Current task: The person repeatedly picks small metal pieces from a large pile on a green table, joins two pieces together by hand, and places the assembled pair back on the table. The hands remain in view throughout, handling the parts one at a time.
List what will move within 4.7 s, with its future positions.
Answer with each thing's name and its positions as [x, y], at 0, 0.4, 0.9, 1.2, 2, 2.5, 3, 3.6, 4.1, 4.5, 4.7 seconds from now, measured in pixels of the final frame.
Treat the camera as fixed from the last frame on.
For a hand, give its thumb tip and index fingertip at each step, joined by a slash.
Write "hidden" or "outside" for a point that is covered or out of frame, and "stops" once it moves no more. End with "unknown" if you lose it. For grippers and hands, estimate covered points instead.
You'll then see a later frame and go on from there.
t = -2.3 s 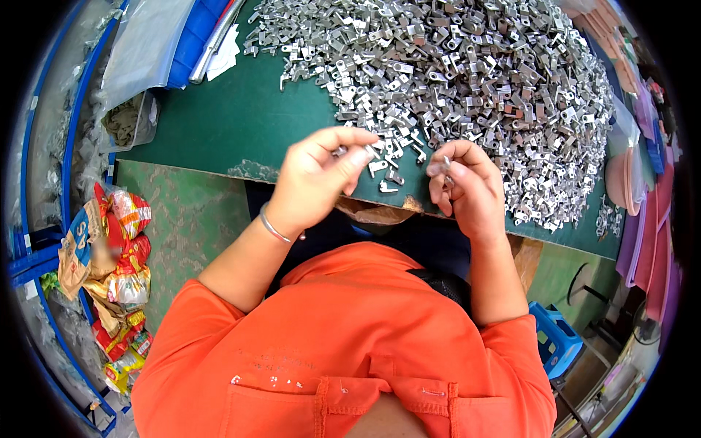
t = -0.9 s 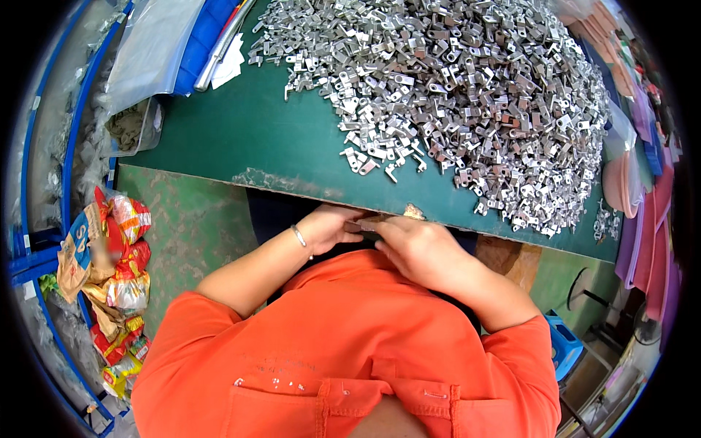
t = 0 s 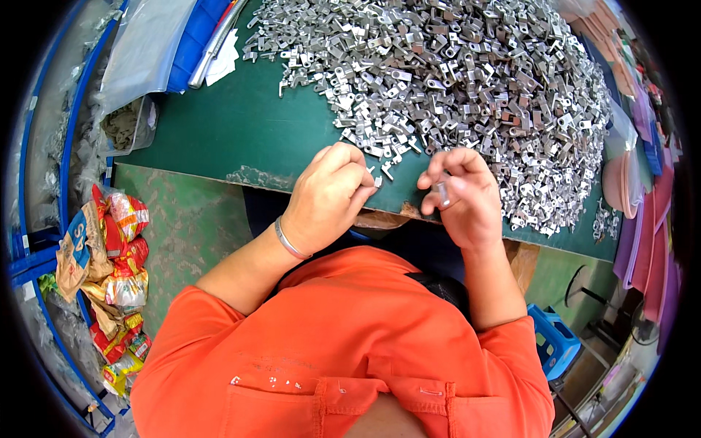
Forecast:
small silver metal bracket: [387, 170] [387, 170] [373, 166] [322, 159] hidden hidden hidden hidden hidden hidden hidden
handful of silver metal brackets: hidden hidden hidden hidden hidden hidden hidden [324, 157] [330, 168] [334, 177] [332, 186]
left hand: [369, 186]/[369, 179] [372, 174]/[366, 161] [376, 171]/[372, 154] [320, 148]/[324, 137] [359, 153]/[363, 142] [357, 166]/[357, 159] [349, 169]/[355, 172] [354, 162]/[353, 152] [357, 155]/[365, 153] [349, 144]/[367, 147] [392, 165]/[388, 156]
right hand: [444, 178]/[445, 162] [406, 170]/[403, 165] [429, 171]/[424, 174] [379, 183]/[386, 174] [397, 142]/[404, 134] [404, 182]/[406, 173] [415, 195]/[422, 189] [442, 172]/[438, 174] [439, 146]/[436, 154] [414, 178]/[415, 163] [420, 185]/[421, 174]

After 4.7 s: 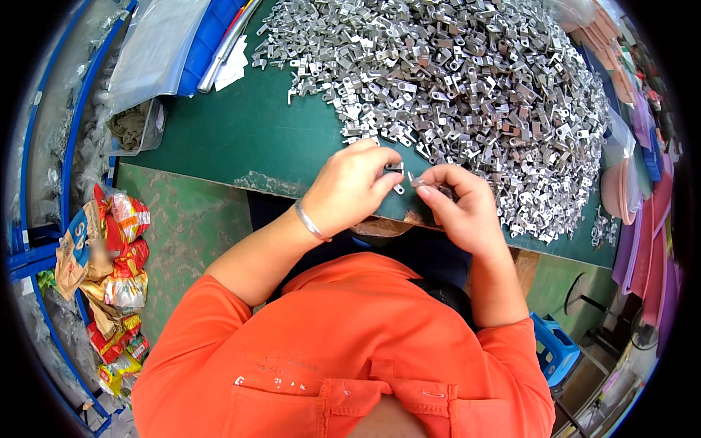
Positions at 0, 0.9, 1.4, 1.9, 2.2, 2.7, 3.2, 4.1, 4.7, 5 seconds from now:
small silver metal bracket: [399, 188] [396, 190] [446, 193] hidden hidden hidden hidden hidden hidden hidden
handful of silver metal brackets: [338, 193] [330, 224] [371, 244] [364, 225] hidden hidden hidden hidden hidden hidden
left hand: [396, 174]/[392, 165] [338, 191]/[338, 214] [375, 214]/[398, 229] [365, 187]/[383, 195] [386, 229]/[390, 227] [358, 179]/[362, 169] [361, 190]/[363, 170] [353, 165]/[361, 162] [373, 196]/[367, 185] [374, 192]/[376, 188]
right hand: [423, 194]/[424, 183] [393, 193]/[398, 183] [457, 172]/[445, 177] [351, 154]/[340, 130] [384, 198]/[366, 174] [409, 191]/[408, 183] [453, 179]/[457, 160] [392, 184]/[403, 185] [428, 183]/[431, 179] [405, 199]/[404, 194]

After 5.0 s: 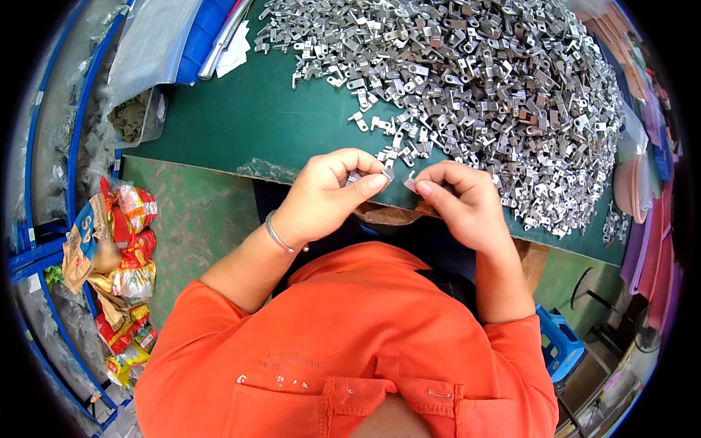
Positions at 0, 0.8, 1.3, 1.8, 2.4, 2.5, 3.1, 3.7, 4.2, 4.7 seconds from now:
small silver metal bracket: hidden hidden hidden hidden hidden hidden hidden [364, 135] [385, 152] [212, 87]
handful of silver metal brackets: [353, 177] [347, 159] [356, 162] [354, 162] [370, 153] [361, 147] [347, 126] [361, 157] hidden hidden
handful of silver metal brackets: hidden hidden hidden hidden [471, 195] [488, 169] [457, 157] [474, 170] [427, 173] [446, 167]
left hand: [384, 180]/[385, 176] [376, 155]/[381, 152] [388, 165]/[377, 155] [385, 165]/[378, 159] [395, 151]/[392, 143] [392, 147]/[393, 148] [383, 133]/[381, 136] [352, 103]/[376, 138] [378, 139]/[387, 154] [211, 87]/[208, 87]
right hand: [417, 188]/[415, 182] [430, 163]/[436, 155] [413, 167]/[421, 152] [425, 170]/[429, 162] [458, 166]/[457, 164] [457, 159]/[453, 155] [435, 152]/[438, 145] [463, 155]/[453, 147] [388, 165]/[390, 148] [412, 160]/[410, 152]

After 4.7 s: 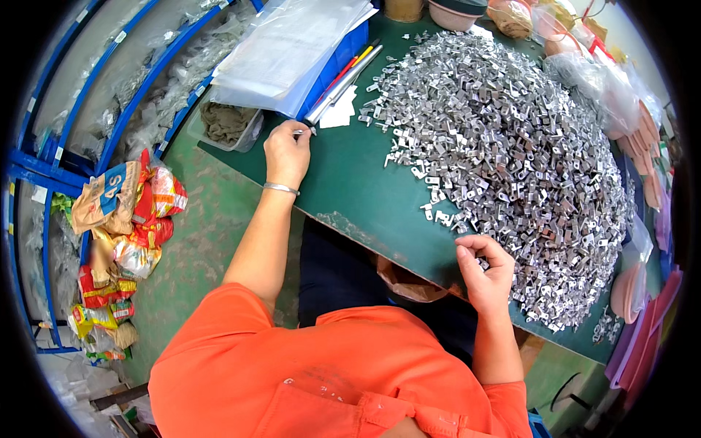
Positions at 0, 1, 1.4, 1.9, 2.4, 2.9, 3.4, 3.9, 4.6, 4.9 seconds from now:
small silver metal bracket: hidden [438, 242] [444, 253] [443, 259] [398, 258] [370, 245] [376, 250] hidden hidden hidden
handful of silver metal brackets: hidden hidden [429, 235] [419, 264] [382, 282] hidden hidden hidden hidden hidden
left hand: [309, 131]/[306, 130] [441, 243]/[441, 240] [441, 239]/[450, 235] [437, 246]/[448, 242] [389, 256]/[403, 264] [417, 247]/[428, 254] [388, 256]/[390, 248] [424, 206]/[422, 196] [414, 205]/[425, 207] [426, 192]/[419, 188]
right hand: [457, 250]/[458, 243] [458, 249]/[464, 239] [484, 250]/[472, 247] [487, 247]/[476, 241] [444, 250]/[442, 233] [469, 243]/[464, 231] [451, 236]/[450, 227] [435, 224]/[439, 213] [445, 232]/[447, 229] [489, 250]/[489, 244]

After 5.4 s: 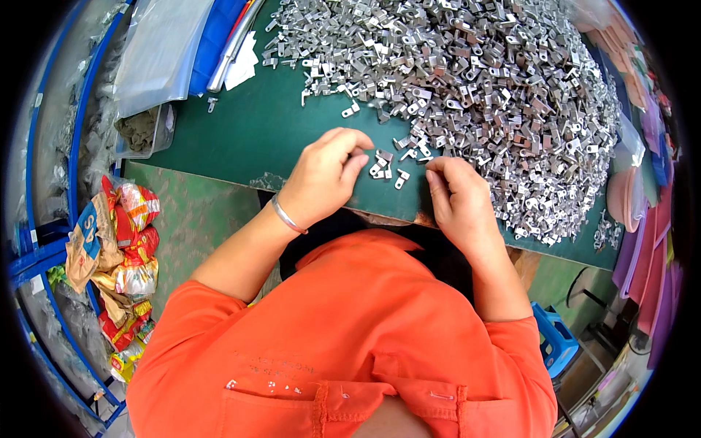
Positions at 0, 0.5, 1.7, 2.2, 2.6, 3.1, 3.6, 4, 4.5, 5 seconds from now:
small silver metal bracket: [401, 178] [428, 177] hidden hidden hidden hidden hidden hidden hidden hidden
handful of silver metal brackets: hidden [354, 169] [366, 158] [365, 157] [364, 157] [381, 146] [355, 169] [362, 176] [371, 185] [313, 211]
left hand: [366, 157]/[367, 147] [381, 167]/[384, 157] [388, 165]/[386, 159] [399, 149]/[393, 140] [387, 164]/[383, 152] [400, 146]/[393, 141] [375, 138]/[381, 152] [403, 144]/[404, 127] [387, 156]/[412, 173] [316, 177]/[329, 200]
right hand: [424, 176]/[429, 169] [437, 171]/[423, 166] [414, 155]/[422, 151] [436, 159]/[440, 155] [443, 171]/[438, 166] [418, 156]/[429, 145] [436, 157]/[426, 158] [446, 192]/[457, 189] [469, 173]/[452, 168] [349, 124]/[340, 108]

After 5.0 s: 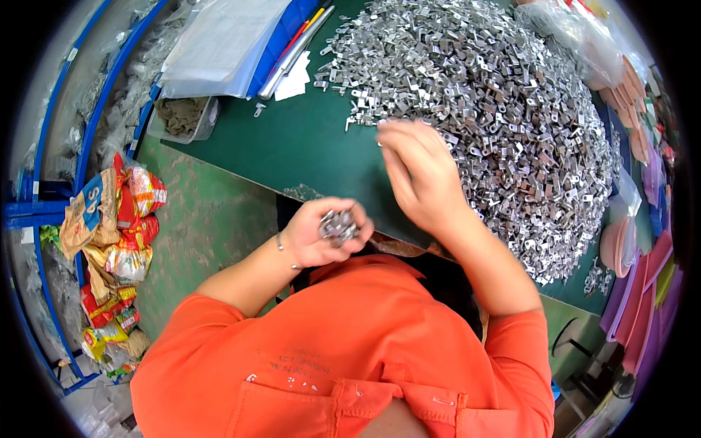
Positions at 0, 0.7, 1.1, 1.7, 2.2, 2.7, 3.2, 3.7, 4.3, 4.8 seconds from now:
small silver metal bracket: [348, 123] [348, 123] [358, 163] [388, 189] hidden hidden hidden hidden hidden hidden
handful of silver metal brackets: hidden hidden hidden hidden hidden hidden hidden [390, 190] [383, 183] [349, 170]
left hand: [345, 197]/[356, 219] [385, 233]/[390, 225] [358, 167]/[355, 157] [375, 177]/[383, 184] [405, 193]/[400, 187] [411, 184]/[406, 177] [419, 190]/[427, 174] [413, 172]/[416, 175] [409, 188]/[406, 190] [369, 139]/[362, 157]
right hand: [388, 155]/[384, 140] [423, 217]/[413, 201] [425, 220]/[430, 209] [417, 215]/[418, 199] [461, 196]/[452, 196] [435, 199]/[443, 191] [432, 194]/[437, 186] [482, 197]/[463, 200] [442, 197]/[435, 189] [400, 207]/[403, 201]

